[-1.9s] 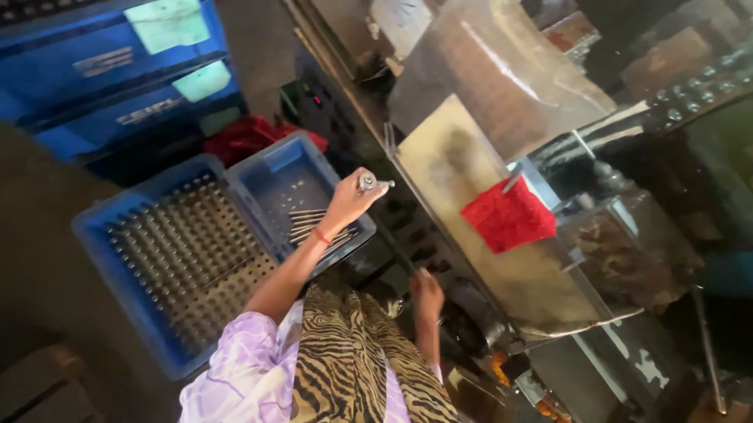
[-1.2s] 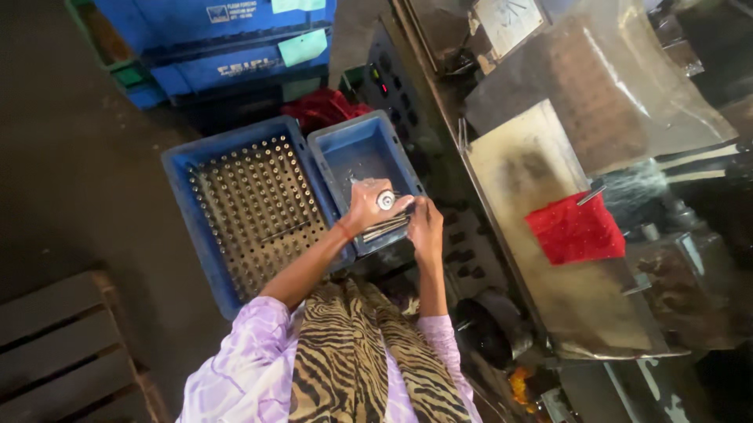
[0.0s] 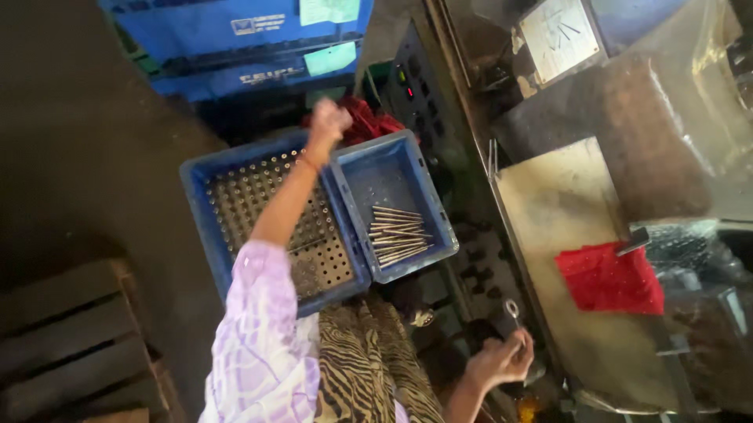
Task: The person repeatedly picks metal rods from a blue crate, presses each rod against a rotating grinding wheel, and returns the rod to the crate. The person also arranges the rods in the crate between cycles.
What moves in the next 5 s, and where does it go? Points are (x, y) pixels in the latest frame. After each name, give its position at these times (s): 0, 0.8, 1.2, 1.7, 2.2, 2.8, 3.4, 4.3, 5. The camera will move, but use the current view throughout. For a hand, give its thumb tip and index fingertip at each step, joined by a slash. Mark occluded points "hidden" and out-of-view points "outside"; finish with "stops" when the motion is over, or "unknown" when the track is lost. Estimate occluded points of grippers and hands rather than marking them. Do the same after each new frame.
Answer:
steel ring clamp with screw stem: (512, 310) (513, 324) (512, 312) (494, 271) (471, 272) (449, 243) (434, 279) (448, 263) (456, 276)
steel rod: hidden hidden hidden hidden hidden (434, 247) (433, 282) (446, 263) (445, 283)
left hand: (350, 112)/(345, 105) (364, 110)/(361, 75) (343, 164)/(338, 160) (306, 269)/(306, 272) (309, 258)/(307, 257) (440, 254)/(449, 234) (433, 295)/(445, 276) (467, 288)/(460, 277) (471, 301)/(465, 294)
right hand: (520, 332)/(519, 329) (523, 347)/(521, 341) (523, 332)/(521, 328) (505, 291)/(506, 286) (483, 292)/(483, 285) (470, 265)/(465, 257) (457, 272)/(445, 286) (464, 294)/(472, 287) (458, 314)/(457, 319)

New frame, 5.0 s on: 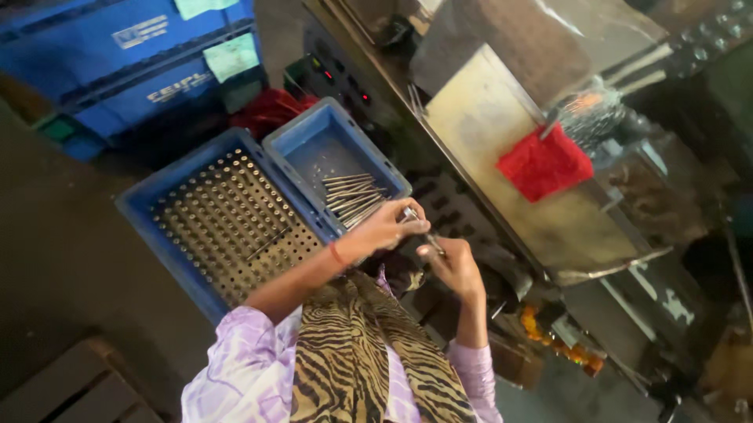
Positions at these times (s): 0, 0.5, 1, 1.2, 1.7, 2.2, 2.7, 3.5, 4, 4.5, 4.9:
steel ring clamp with screw stem: (411, 216) (424, 228) (451, 221) (449, 202) (619, 126) hidden hidden (608, 79) (578, 84) (578, 87) (576, 77)
steel ring clamp with screw stem: hidden hidden hidden hidden hidden (573, 79) (573, 79) (595, 85) (565, 87) (565, 91) (561, 87)
steel rod: (401, 223) (402, 255) (419, 246) (449, 200) (587, 149) (591, 124) (583, 123) (621, 100) (597, 102) (590, 109) (595, 96)
steel rod: hidden hidden hidden hidden hidden (585, 99) (585, 99) (595, 108) (573, 108) (568, 116) (570, 104)
long steel tailstock lever: (740, 276) (740, 276) (740, 276) (740, 276) (737, 276) (722, 287) (718, 285) (723, 286) (724, 285) stops
left hand: (428, 229)/(422, 227) (440, 235)/(432, 234) (451, 230)/(446, 230) (450, 207)/(445, 198) (607, 132)/(597, 133) (595, 96)/(591, 97) (587, 100)/(583, 90) (613, 94)/(601, 85) (590, 95)/(573, 83) (587, 99)/(575, 90) (590, 96)/(567, 81)
right hand: (425, 251)/(427, 257) (445, 265)/(451, 269) (466, 257)/(470, 260) (507, 245)/(512, 248) (743, 299)/(737, 311) (745, 317)/(725, 334) (746, 326)/(723, 342) (749, 330)/(724, 339) stops

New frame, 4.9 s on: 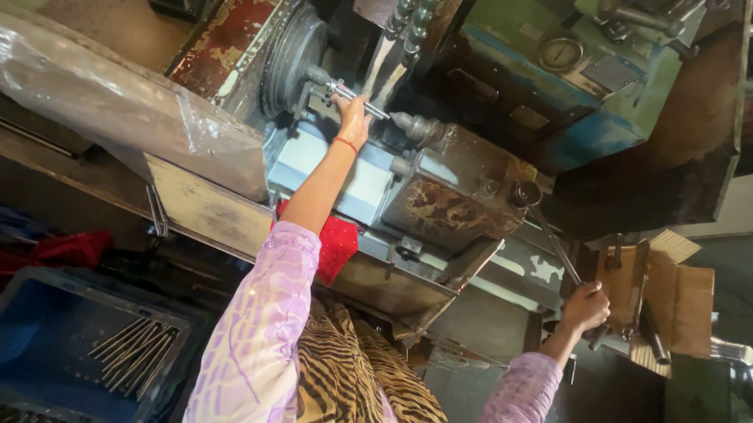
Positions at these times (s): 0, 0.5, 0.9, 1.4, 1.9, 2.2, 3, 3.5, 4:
steel ring clamp with screw stem: (331, 98) (330, 93) (328, 94) (329, 88) (212, 240) (151, 267) (116, 355) (67, 415) (14, 386)
steel rod: (354, 109) (352, 103) (355, 102) (340, 137) (213, 242) (174, 279) (142, 351) (118, 399) (69, 363)
small metal snap gauge: hidden hidden hidden hidden (437, 259) (401, 223) (170, 348) (179, 349) (385, 276)
left hand: (369, 92)/(343, 81) (367, 84)/(337, 72) (365, 84)/(336, 72) (348, 95)/(348, 108) (237, 227)/(233, 243) (151, 252)/(160, 245) (111, 324)/(112, 309) (90, 385)/(103, 368) (14, 364)/(33, 355)
right hand: (603, 275)/(587, 288) (589, 284)/(582, 292) (566, 299)/(582, 295) (448, 365)/(449, 362) (429, 257)/(440, 257) (391, 218)/(398, 220) (153, 343)/(164, 343) (173, 337)/(196, 350) (383, 274)/(376, 265)

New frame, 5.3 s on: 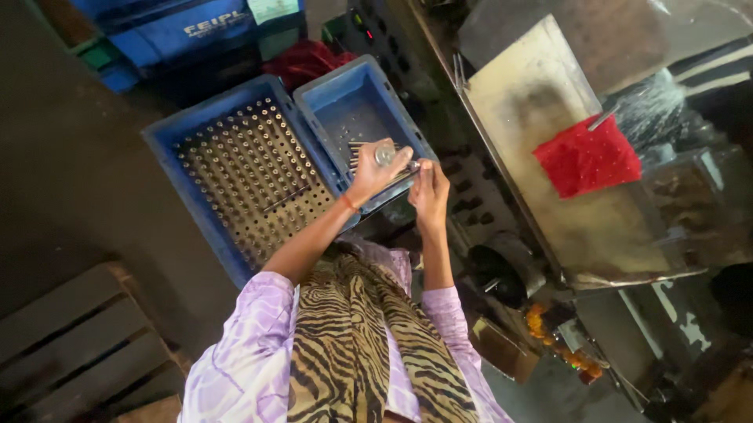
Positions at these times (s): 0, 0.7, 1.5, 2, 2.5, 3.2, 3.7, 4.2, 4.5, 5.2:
steel ring clamp with screw stem: (385, 155) (457, 133) (469, 219) (464, 223) (459, 232) (457, 226) (455, 232) (428, 214) (425, 200) (453, 213)
steel rod: hidden hidden hidden hidden hidden hidden hidden (292, 203) (412, 206) (419, 237)
steel rod: hidden hidden hidden (286, 192) (307, 192) stops
steel rod: hidden hidden hidden hidden hidden (286, 193) (299, 216) stops
left hand: (410, 153)/(390, 164) (424, 169)/(419, 167) (303, 199)/(293, 204) (308, 200)/(298, 198) (284, 218)/(267, 215) (281, 212)/(278, 204) (248, 226)/(247, 227) (289, 189)/(297, 184) (420, 210)/(427, 188) (457, 224)/(459, 215)
right hand: (427, 163)/(414, 169) (473, 157)/(474, 157) (483, 237)/(483, 234) (476, 237)/(478, 236) (469, 247)/(473, 243) (465, 241)/(469, 236) (463, 249)/(466, 244) (442, 231)/(445, 225) (450, 221)/(445, 213) (468, 241)/(473, 236)

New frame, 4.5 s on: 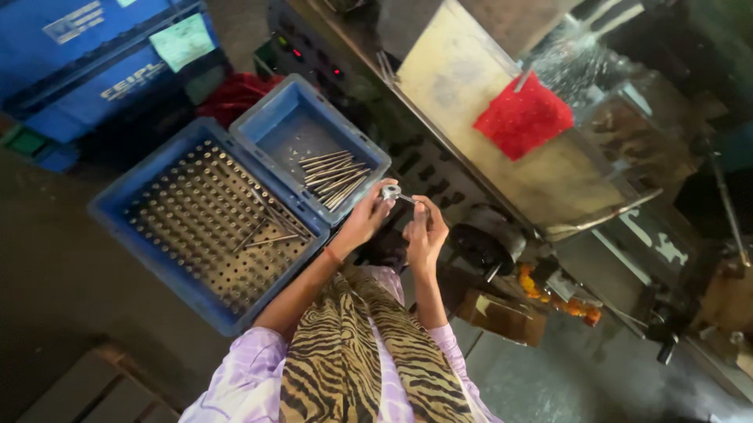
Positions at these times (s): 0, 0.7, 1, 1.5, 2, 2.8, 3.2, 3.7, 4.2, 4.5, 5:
steel ring clamp with screw stem: (391, 193) (420, 197) (419, 228) (447, 188) (459, 175) (416, 202) (404, 202) (413, 215) (414, 204) (428, 202) (475, 193)
steel rod: (380, 202) (396, 229) (419, 229) (420, 211) (436, 202) (415, 203) (402, 203) (408, 219) (392, 229) (400, 230) (473, 192)
left hand: (389, 204)/(389, 181) (427, 207)/(426, 197) (431, 235)/(427, 219) (462, 199)/(454, 199) (471, 185)/(467, 185) (434, 210)/(423, 197) (421, 209)/(413, 196) (427, 223)/(423, 210) (434, 215)/(425, 210) (446, 215)/(439, 213) (498, 208)/(485, 201)
right hand: (419, 206)/(413, 199) (441, 220)/(445, 214) (442, 216)/(432, 233) (459, 211)/(466, 215) (464, 209)/(477, 207) (457, 216)/(441, 223) (436, 214)/(427, 211) (447, 228)/(442, 223) (448, 227)/(439, 235) (448, 230)/(452, 226) (494, 219)/(489, 218)

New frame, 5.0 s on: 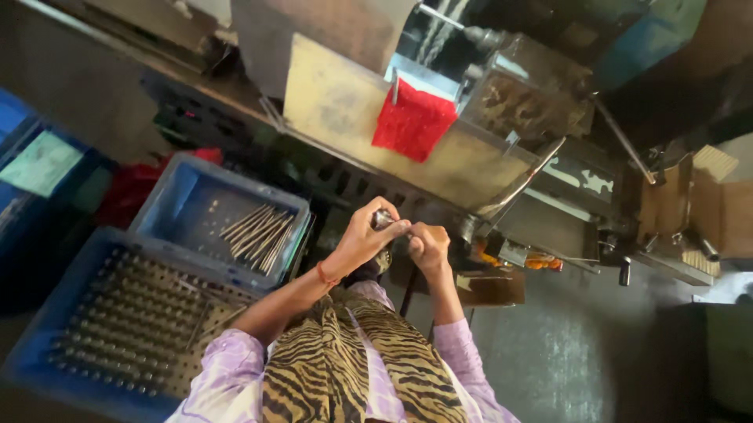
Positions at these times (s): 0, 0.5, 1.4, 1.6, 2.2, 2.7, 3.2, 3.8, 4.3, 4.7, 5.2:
steel ring clamp with screw stem: hidden outside (423, 10) (416, 7) (421, 7) (450, 26) (322, 146) (249, 214) (216, 222) (285, 182) (324, 229)
steel ring clamp with screw stem: (382, 219) (487, 77) (420, 15) (414, 4) outside outside hidden hidden hidden hidden hidden
steel rod: (441, 16) (441, 16) (433, 37) (428, 29) (433, 25) (437, 47) (321, 153) (253, 213) (226, 215) hidden hidden
steel rod: (378, 221) (462, 112) (436, 45) (437, 23) (443, 15) (443, 15) (443, 15) hidden hidden hidden hidden
left hand: (408, 225)/(396, 221) (489, 77)/(488, 81) (436, 11)/(427, 10) (434, 11)/(419, 7) outside (451, 50)/(447, 54) (338, 151)/(320, 154) (274, 194)/(264, 214) (241, 195)/(250, 211) (289, 231)/(285, 228) (215, 318)/(219, 322)
right hand: (410, 235)/(409, 231) (560, 140)/(565, 143) (643, 162)/(644, 179) (636, 166)/(642, 180) (630, 186)/(651, 193) (502, 252)/(507, 250) (409, 196)/(404, 199) (297, 190)/(295, 203) (262, 210)/(261, 202) (337, 178)/(340, 174) (371, 221)/(373, 218)

